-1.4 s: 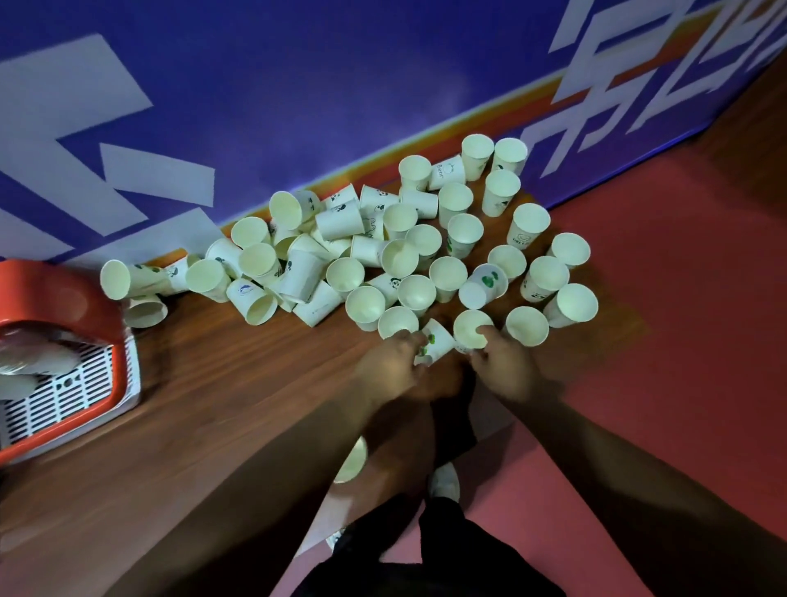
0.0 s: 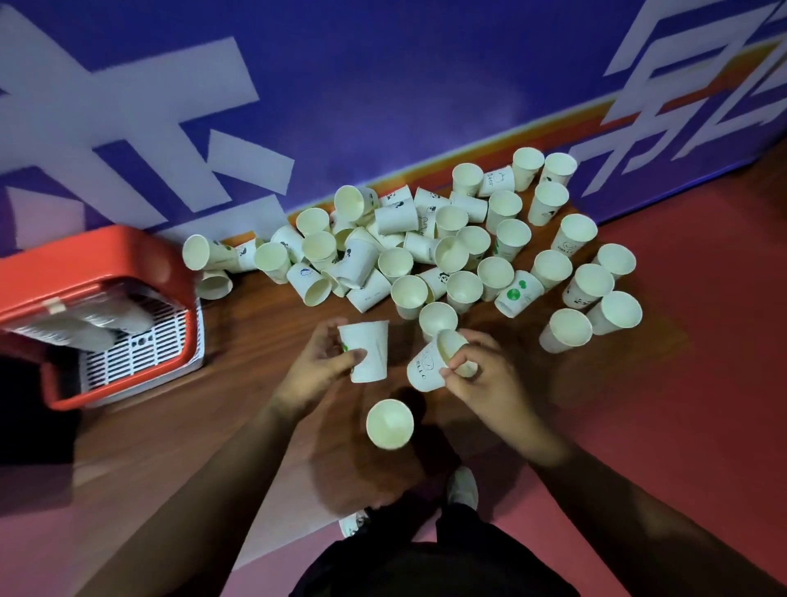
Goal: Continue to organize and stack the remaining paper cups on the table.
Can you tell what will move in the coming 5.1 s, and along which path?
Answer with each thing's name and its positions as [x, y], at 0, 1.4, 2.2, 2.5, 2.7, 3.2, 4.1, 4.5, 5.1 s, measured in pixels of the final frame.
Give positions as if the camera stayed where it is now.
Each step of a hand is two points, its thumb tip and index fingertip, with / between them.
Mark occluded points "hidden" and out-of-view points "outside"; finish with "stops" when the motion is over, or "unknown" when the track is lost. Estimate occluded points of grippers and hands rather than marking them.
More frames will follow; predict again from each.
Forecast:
paper cup with line drawing: [439, 362] [385, 424] hidden hidden hidden hidden hidden hidden hidden
paper cup with green logo: [438, 321] [438, 321] [438, 321] [434, 330] [429, 346] [376, 347] [384, 413] [398, 408] hidden
white paper cup with small print: [464, 291] [464, 291] [464, 291] [464, 291] [464, 291] [464, 290] [443, 347] [429, 370] [399, 407]
left hand: [364, 353]/[353, 324] [380, 445]/[381, 400] [431, 344]/[417, 318] [440, 345]/[425, 315] [444, 346]/[425, 320] [389, 344]/[372, 316] [385, 442]/[379, 389] [402, 440]/[390, 384] [376, 413]/[373, 375]
right hand: [443, 376]/[453, 373] [385, 447]/[403, 404] [460, 342]/[468, 325] [454, 349]/[449, 323] [456, 348]/[449, 327] [470, 311]/[470, 302] [444, 365]/[452, 364] [428, 384]/[440, 346] [394, 435]/[396, 372]

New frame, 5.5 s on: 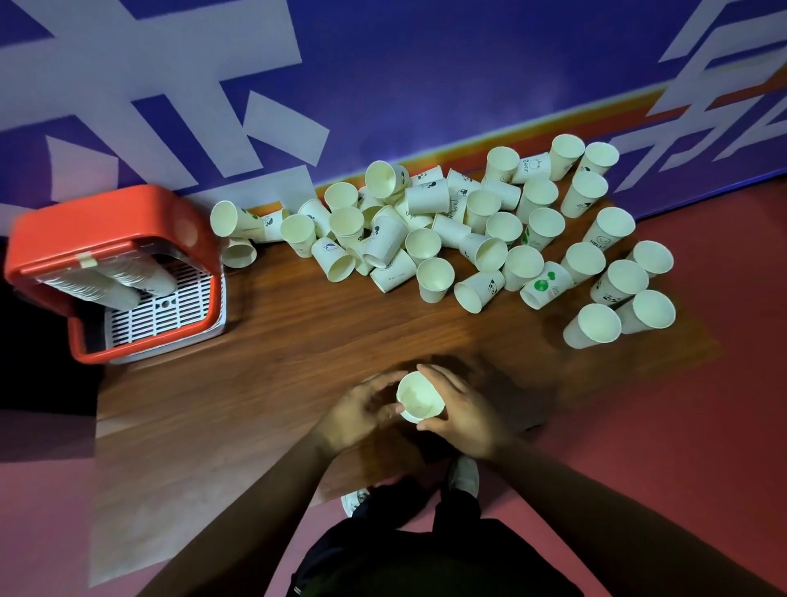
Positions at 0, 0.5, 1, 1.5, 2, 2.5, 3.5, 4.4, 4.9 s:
paper cup with black print: [434, 278] [434, 278] [438, 277] [421, 281] [394, 356] [414, 398] hidden hidden hidden
paper cup with panda print: [478, 291] [478, 291] [474, 290] [469, 310] [471, 318] [459, 361] [415, 399] hidden hidden
plain white paper cup: [593, 326] [593, 326] [593, 326] [593, 326] [593, 326] [593, 326] [593, 326] [587, 323] [514, 320]
left hand: [404, 407]/[408, 373] [419, 316]/[408, 295] [449, 297]/[422, 260] [440, 292]/[407, 268] [405, 376]/[390, 335] [422, 434]/[413, 369] [411, 381]/[404, 353] [591, 333]/[583, 308] [493, 315]/[506, 295]
right hand: [418, 423]/[420, 363] [477, 323]/[493, 300] [491, 312]/[481, 280] [479, 330]/[475, 298] [462, 327]/[476, 300] [452, 363]/[472, 326] [459, 409]/[465, 366] [589, 338]/[598, 312] [515, 330]/[531, 297]

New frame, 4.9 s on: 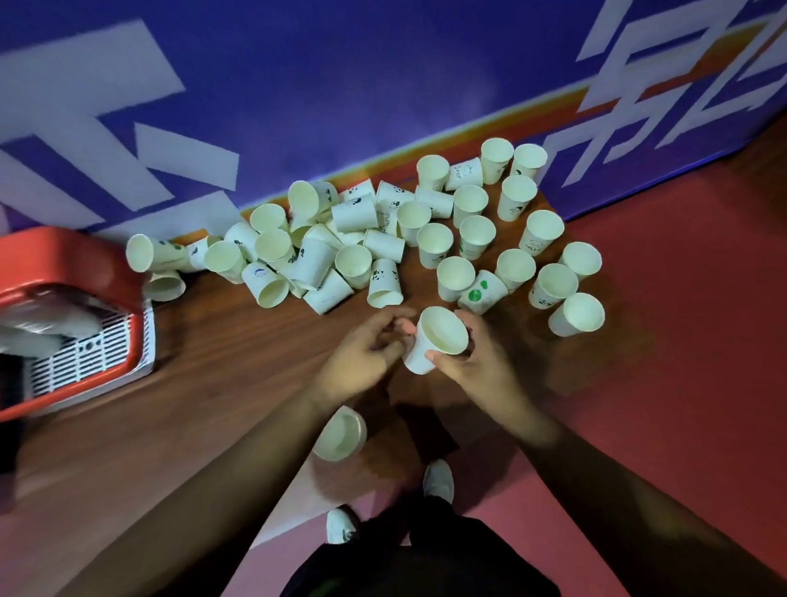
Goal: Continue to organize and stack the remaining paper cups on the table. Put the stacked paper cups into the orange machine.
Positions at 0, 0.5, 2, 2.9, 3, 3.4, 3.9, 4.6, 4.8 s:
stack of white paper cups: [339, 434] [339, 434] [113, 385] [77, 331] [83, 325] [88, 315] [93, 310] stops
plain white paper cup: [437, 340] [349, 412] hidden hidden hidden hidden hidden hidden hidden
left hand: [404, 341]/[416, 319] [311, 481]/[305, 408] [93, 401]/[95, 380] [64, 359]/[59, 329] [70, 352]/[62, 323] [71, 344]/[81, 328] [79, 343]/[83, 320] [82, 358]/[83, 352] [138, 344]/[140, 337]
right hand: [426, 356]/[447, 317] [328, 445]/[351, 392] [124, 401]/[130, 366] [82, 354]/[94, 323] [91, 347]/[104, 327] [100, 335]/[109, 323] [102, 333]/[114, 303] [168, 332]/[171, 315] [233, 313]/[237, 300]

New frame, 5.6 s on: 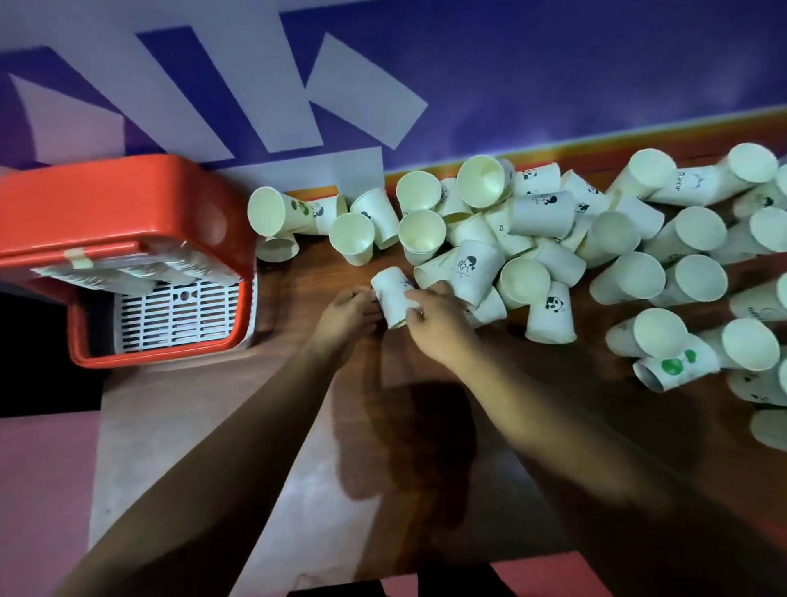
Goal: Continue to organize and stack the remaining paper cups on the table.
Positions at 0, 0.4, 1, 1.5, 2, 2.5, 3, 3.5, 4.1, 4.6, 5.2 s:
paper cup with blue logo: [393, 297] [419, 336] [443, 388] [445, 412] [464, 422] [464, 422] [473, 429] [484, 435] hidden hidden hidden
white paper cup with blue mark: [487, 308] [487, 308] [487, 308] [517, 425] [518, 397] [465, 403] [467, 410] [475, 419] hidden hidden hidden
paper cup with cartoon figure: [472, 271] [472, 271] [472, 271] [472, 271] [472, 271] [415, 348] [415, 361] [469, 403] [481, 401] hidden hidden
white paper cup: [524, 283] [524, 283] [524, 283] [524, 283] [524, 283] [524, 283] [524, 283] [524, 283] [524, 283] [528, 282] [504, 278]
left hand: [375, 296]/[380, 297] [399, 329]/[404, 326] [442, 417]/[432, 366] [453, 443]/[439, 390] [399, 377]/[386, 350] [411, 353]/[406, 345] [414, 373]/[391, 331] [478, 425]/[467, 365] [489, 436]/[488, 369] [532, 316]/[513, 263] [531, 307]/[498, 244]
right hand: [411, 311]/[410, 293] [430, 339]/[434, 311] [472, 371]/[468, 373] [521, 469]/[528, 419] [530, 431]/[557, 401] [479, 440]/[487, 389] [460, 450]/[482, 378] [463, 461]/[489, 393] [492, 426]/[488, 405] [559, 339]/[587, 328] [558, 341]/[593, 326]

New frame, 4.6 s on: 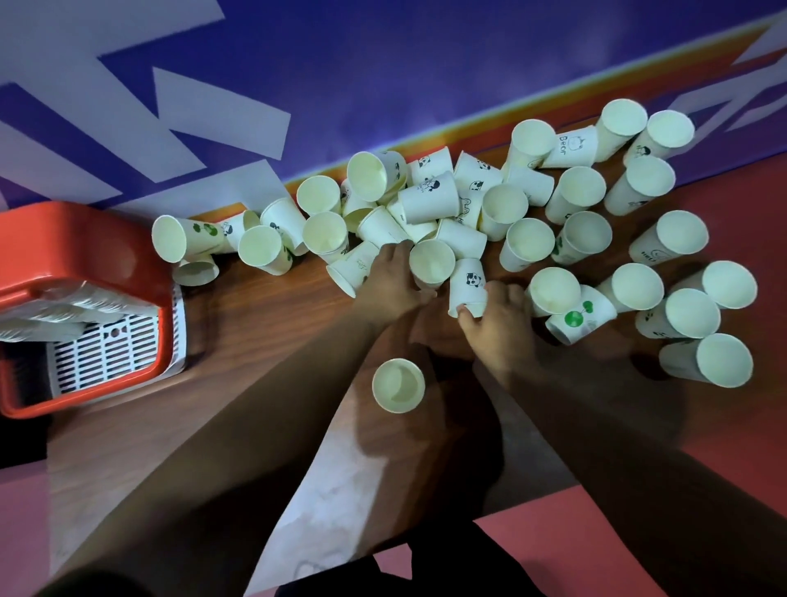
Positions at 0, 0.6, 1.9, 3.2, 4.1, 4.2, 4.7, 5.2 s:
white paper cup: [432, 263] [400, 265] hidden hidden hidden hidden hidden hidden
paper cup with panda print: [467, 288] [469, 296] [387, 401] hidden hidden hidden hidden hidden
paper cup with line drawing: [552, 292] [552, 292] [552, 292] [553, 291] [427, 361] [421, 382] [414, 386] hidden
white paper cup with small print: [631, 288] [631, 288] [631, 288] [631, 288] [591, 297] [578, 299] [454, 394] [411, 394]
paper cup with green circles: [580, 315] [580, 315] [580, 315] [580, 315] [562, 359] stops
short stack of paper cups: [398, 385] [398, 385] [384, 412] [419, 395] [419, 395] [419, 395] [414, 396] [411, 403]
left hand: [433, 295]/[410, 248] [417, 287]/[382, 233] [367, 402]/[372, 388] [560, 315]/[548, 269] [440, 385]/[425, 340] [432, 407]/[418, 363] [415, 412]/[403, 356] [407, 422]/[398, 367]
right hand: [462, 312]/[489, 297] [458, 314]/[494, 294] [375, 433]/[385, 361] [593, 317]/[612, 299] [596, 327]/[596, 326] [586, 334]/[587, 330] [473, 408]/[478, 407] [424, 424]/[419, 399]

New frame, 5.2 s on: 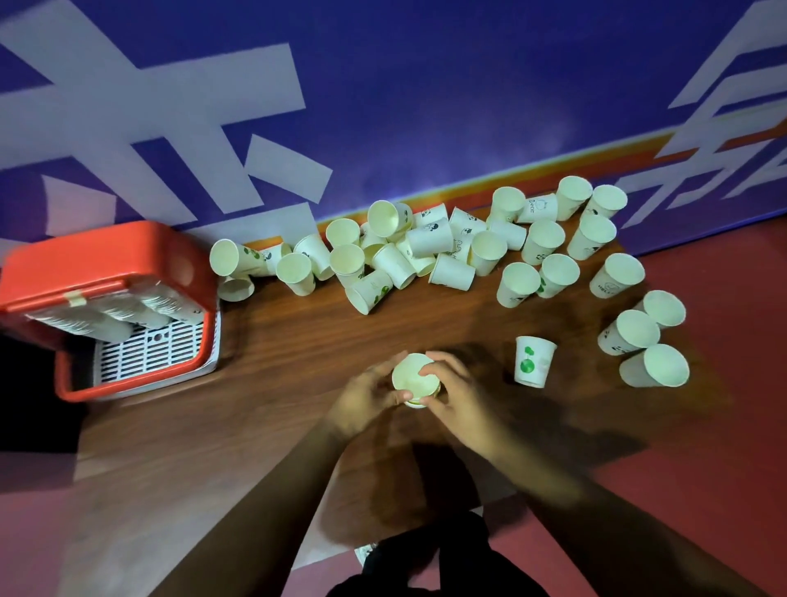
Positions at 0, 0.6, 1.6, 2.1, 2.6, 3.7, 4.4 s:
paper cup with green circles: [534, 361] [541, 361] [449, 302] [417, 351] [423, 387] hidden hidden
paper cup with black drawing: [518, 284] [518, 284] [517, 283] [504, 296] [461, 342] [415, 389] [415, 389]
left hand: [412, 399]/[405, 358] [478, 352]/[480, 338] [467, 306]/[445, 275] [434, 365]/[419, 320] [433, 413]/[428, 355] [378, 330]/[367, 319] [371, 312]/[353, 291]
right hand: [426, 400]/[422, 379] [542, 359]/[558, 352] [521, 302]/[529, 283] [507, 309]/[514, 309] [461, 353]/[481, 316] [443, 320]/[458, 302] [439, 297]/[449, 268]

